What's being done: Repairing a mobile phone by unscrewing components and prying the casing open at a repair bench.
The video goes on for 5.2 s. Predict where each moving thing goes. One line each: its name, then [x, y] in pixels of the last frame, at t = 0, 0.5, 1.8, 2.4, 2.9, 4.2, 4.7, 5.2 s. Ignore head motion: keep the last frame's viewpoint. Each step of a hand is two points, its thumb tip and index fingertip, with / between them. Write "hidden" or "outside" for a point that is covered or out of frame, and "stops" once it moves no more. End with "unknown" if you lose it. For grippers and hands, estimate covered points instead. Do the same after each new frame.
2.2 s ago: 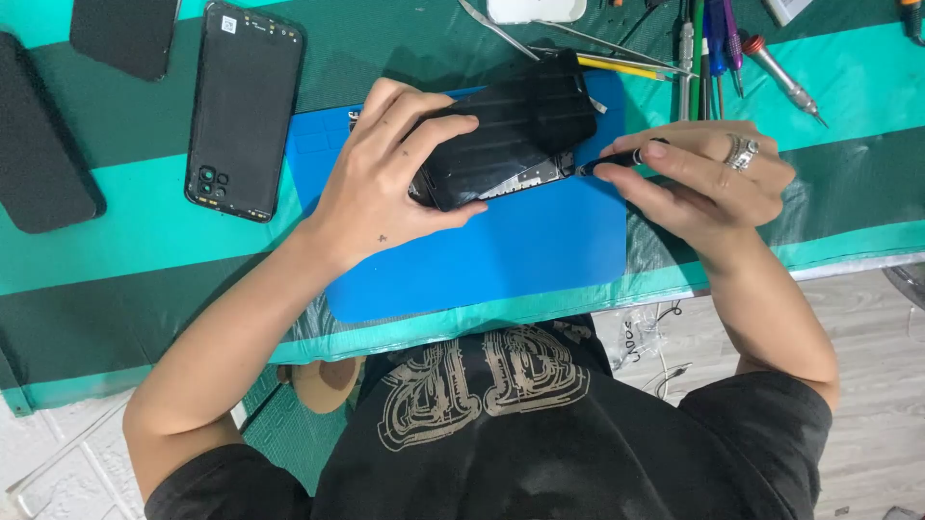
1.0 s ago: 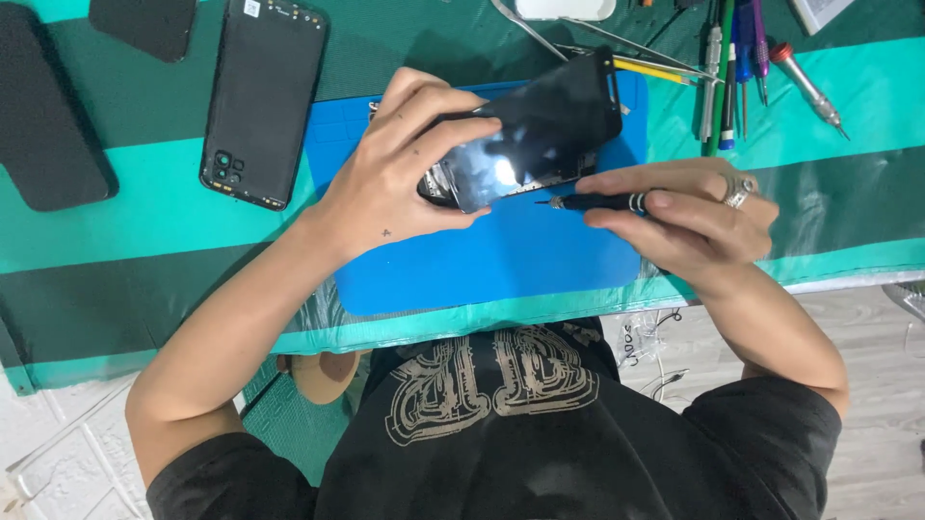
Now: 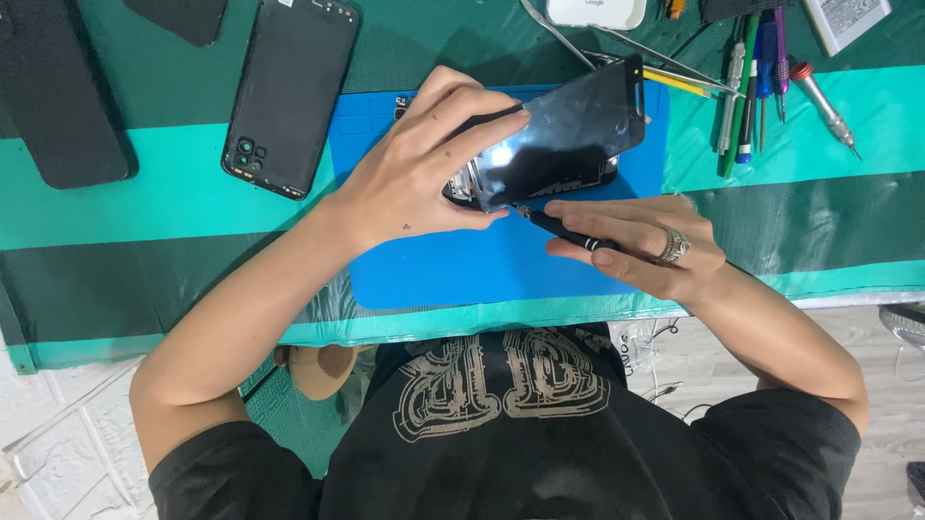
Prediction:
black phone with loose screen: [546, 139] [543, 136] [532, 132] [531, 134] [535, 132] [539, 138] [552, 139] [687, 57]
black precision screwdriver: [569, 233] [554, 224] [529, 201] [527, 198] [517, 217] [691, 98] [771, 95] [729, 181]
left hand: [520, 203]/[526, 122] [499, 202]/[521, 111] [503, 204]/[516, 108] [501, 205]/[514, 108] [497, 201]/[515, 108] [499, 204]/[520, 91] [519, 232]/[522, 79] [692, 229]/outside
right hand: [544, 268]/[588, 253] [525, 255]/[545, 240] [516, 214]/[543, 201] [516, 202]/[557, 179] [528, 208]/[521, 223] [697, 100]/[741, 41] [721, 69]/[756, 27] [651, 194]/[651, 155]

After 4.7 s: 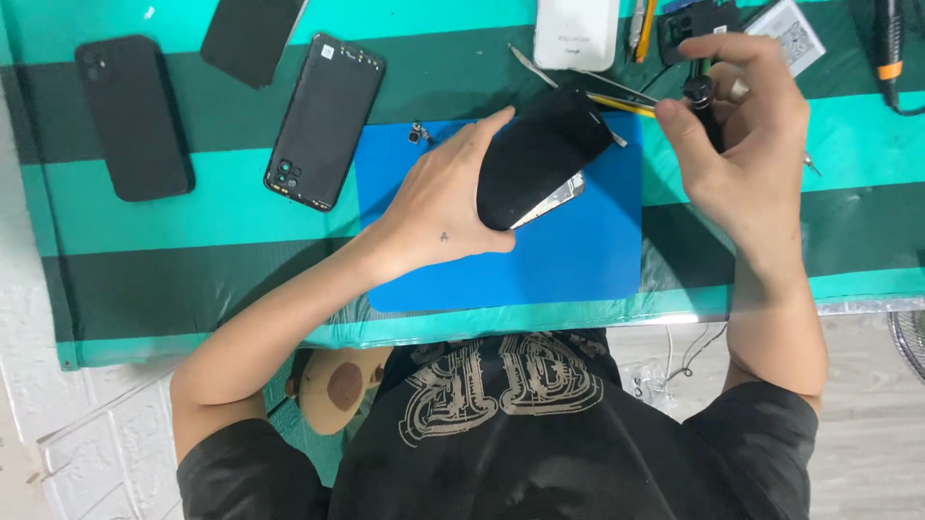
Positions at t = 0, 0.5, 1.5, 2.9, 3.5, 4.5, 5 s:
black phone with loose screen: [538, 156] [601, 57] [572, 126] [548, 139] [556, 135] [552, 141] [552, 142]
black precision screwdriver: [704, 108] [675, 173] [703, 192] [720, 186] [725, 195] [725, 204] [723, 209]
left hand: [513, 237]/[511, 108] [626, 185]/outside [562, 196]/[504, 118] [533, 218]/[488, 178] [543, 198]/[498, 143] [538, 195]/[488, 127] [538, 193]/[484, 115]
right hand: [663, 91]/[684, 58] [613, 186]/[611, 156] [651, 196]/[627, 161] [687, 192]/[650, 157] [685, 194]/[647, 169] [680, 209]/[647, 183] [678, 213]/[649, 185]

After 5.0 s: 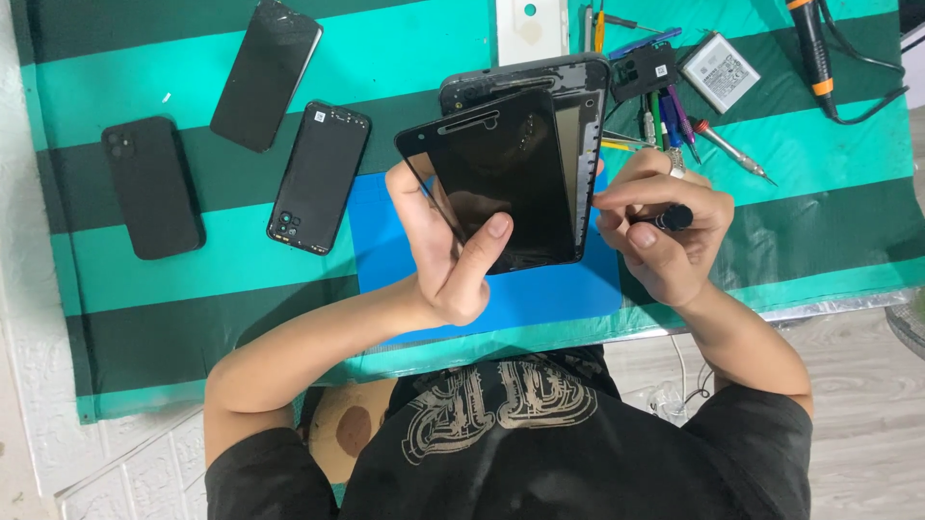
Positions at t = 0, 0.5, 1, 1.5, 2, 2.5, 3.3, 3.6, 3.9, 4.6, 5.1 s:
black precision screwdriver: [665, 218] [723, 179] [656, 179] [615, 187] [610, 178] [609, 177] [580, 193] [573, 180] [592, 175] [589, 169] [589, 167]
left hand: [503, 218]/[448, 155] [507, 174]/[486, 124] [514, 179]/[490, 130] [519, 174]/[495, 128] [518, 168]/[499, 123] [520, 169]/[502, 124] [524, 193]/[501, 145] [515, 204]/[474, 157] [501, 205]/[459, 95] [500, 207]/[477, 117] [499, 208]/[477, 118]
right hand: [627, 225]/[601, 203] [763, 160]/[680, 208] [674, 170]/[637, 196] [626, 173]/[603, 168] [619, 167]/[597, 159] [618, 166]/[597, 155] [579, 205]/[595, 189] [553, 197]/[585, 174] [574, 190]/[630, 166] [578, 175]/[631, 141] [579, 171]/[633, 142]

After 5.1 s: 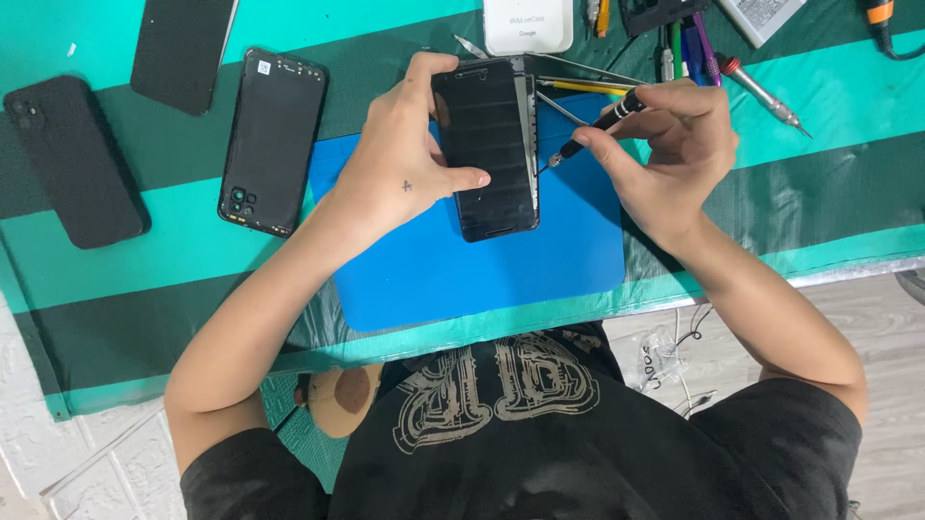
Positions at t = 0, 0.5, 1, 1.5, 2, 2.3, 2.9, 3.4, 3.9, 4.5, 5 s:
black precision screwdriver: [594, 130] [595, 128] [590, 137] [565, 149] [559, 153] [560, 152] [563, 153] [564, 153] [564, 167] stops
left hand: [487, 179]/[457, 68] [487, 179]/[457, 67] [487, 179]/[457, 67] [542, 185]/[544, 146] [536, 170]/[540, 159] [536, 167]/[538, 160] [534, 166]/[539, 159] [534, 166]/[537, 159] [536, 177]/[544, 162] [532, 169]/[534, 170] [516, 155]/[524, 130]
right hand: [581, 134]/[650, 98] [583, 134]/[649, 95] [581, 141]/[644, 106] [546, 170]/[588, 144] [535, 177]/[574, 150] [537, 175]/[576, 147] [540, 176]/[582, 149] [541, 175]/[584, 148] [533, 205]/[590, 167] [549, 180]/[575, 162] [534, 175]/[573, 168]

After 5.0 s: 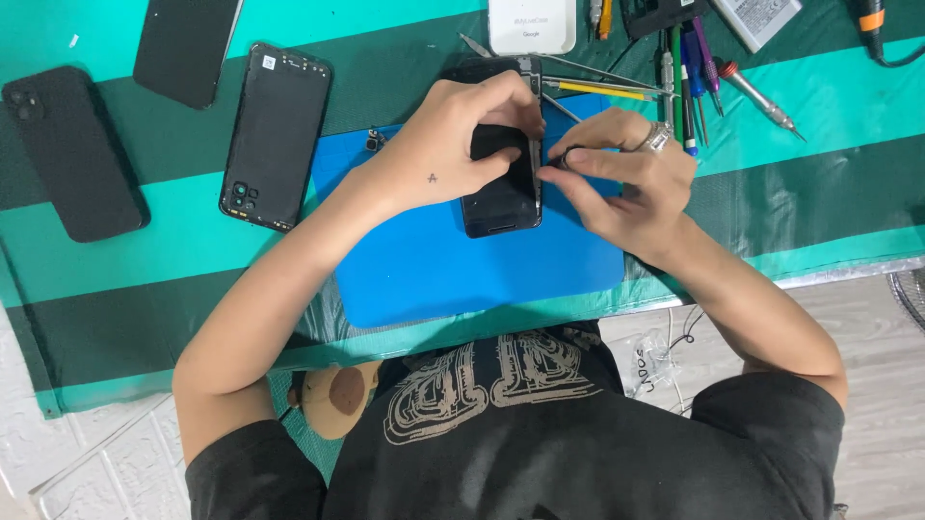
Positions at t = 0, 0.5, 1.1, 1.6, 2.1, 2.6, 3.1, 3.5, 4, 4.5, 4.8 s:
black phone with loose screen: [497, 146] [494, 146] [494, 146] [499, 147] [479, 168] [475, 171] [471, 172] [478, 174] [498, 190] [502, 218] [506, 225]
black precision screwdriver: [565, 159] [565, 155] [574, 145] [630, 113] [618, 125] [615, 124] [589, 153] [595, 161] [640, 223] [673, 233] [674, 242]
left hand: [521, 152]/[530, 127] [513, 144]/[532, 131] [516, 141]/[533, 134] [455, 156]/[557, 139] [460, 218]/[493, 117] [475, 202]/[489, 134] [472, 209]/[484, 131] [455, 215]/[476, 138] [468, 216]/[508, 208] [487, 269]/[505, 268] [480, 270]/[488, 279]
right hand: [540, 172]/[579, 165] [558, 167]/[583, 159] [548, 164]/[590, 145] [622, 115]/[619, 82] [607, 124]/[593, 98] [611, 133]/[594, 105] [547, 233]/[554, 107] [547, 213]/[548, 117] [572, 214]/[612, 156] [593, 245]/[654, 142] [593, 244]/[659, 150]

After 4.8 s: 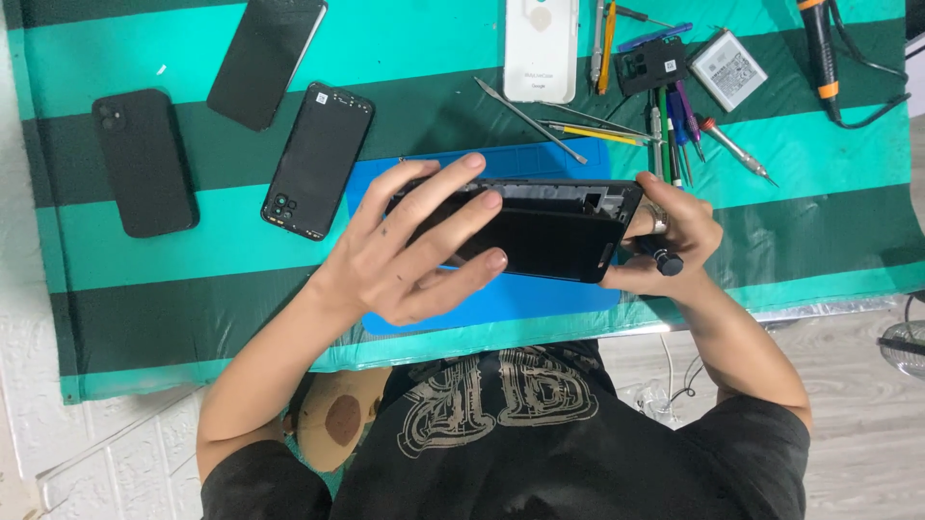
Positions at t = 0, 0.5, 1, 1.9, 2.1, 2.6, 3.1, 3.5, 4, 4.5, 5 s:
black phone with loose screen: [517, 228] [447, 239] [343, 283] [473, 205] [473, 205] [481, 223] [492, 209] [501, 221] [503, 222] [510, 224] [510, 224]
black precision screwdriver: [661, 254] [641, 249] [633, 231] [625, 234] [627, 235] [629, 252] [774, 109] [749, 97] [671, 122] [569, 204] [557, 206]
left hand: [496, 258]/[505, 255] [404, 275]/[410, 281] [319, 325]/[302, 354] [474, 227]/[479, 235] [471, 230]/[477, 234] [458, 257]/[471, 256] [487, 248]/[514, 188] [486, 264]/[527, 194] [522, 242]/[526, 195] [509, 206]/[506, 207] [505, 191]/[496, 191]
right hand: [591, 258]/[646, 175] [584, 244]/[622, 176] [576, 231]/[611, 171] [564, 242]/[586, 169] [566, 244]/[591, 171] [573, 248]/[592, 194] [815, 92]/[792, 81] [797, 59]/[769, 64] [658, 135]/[681, 105] [551, 216]/[580, 199] [552, 219]/[574, 207]

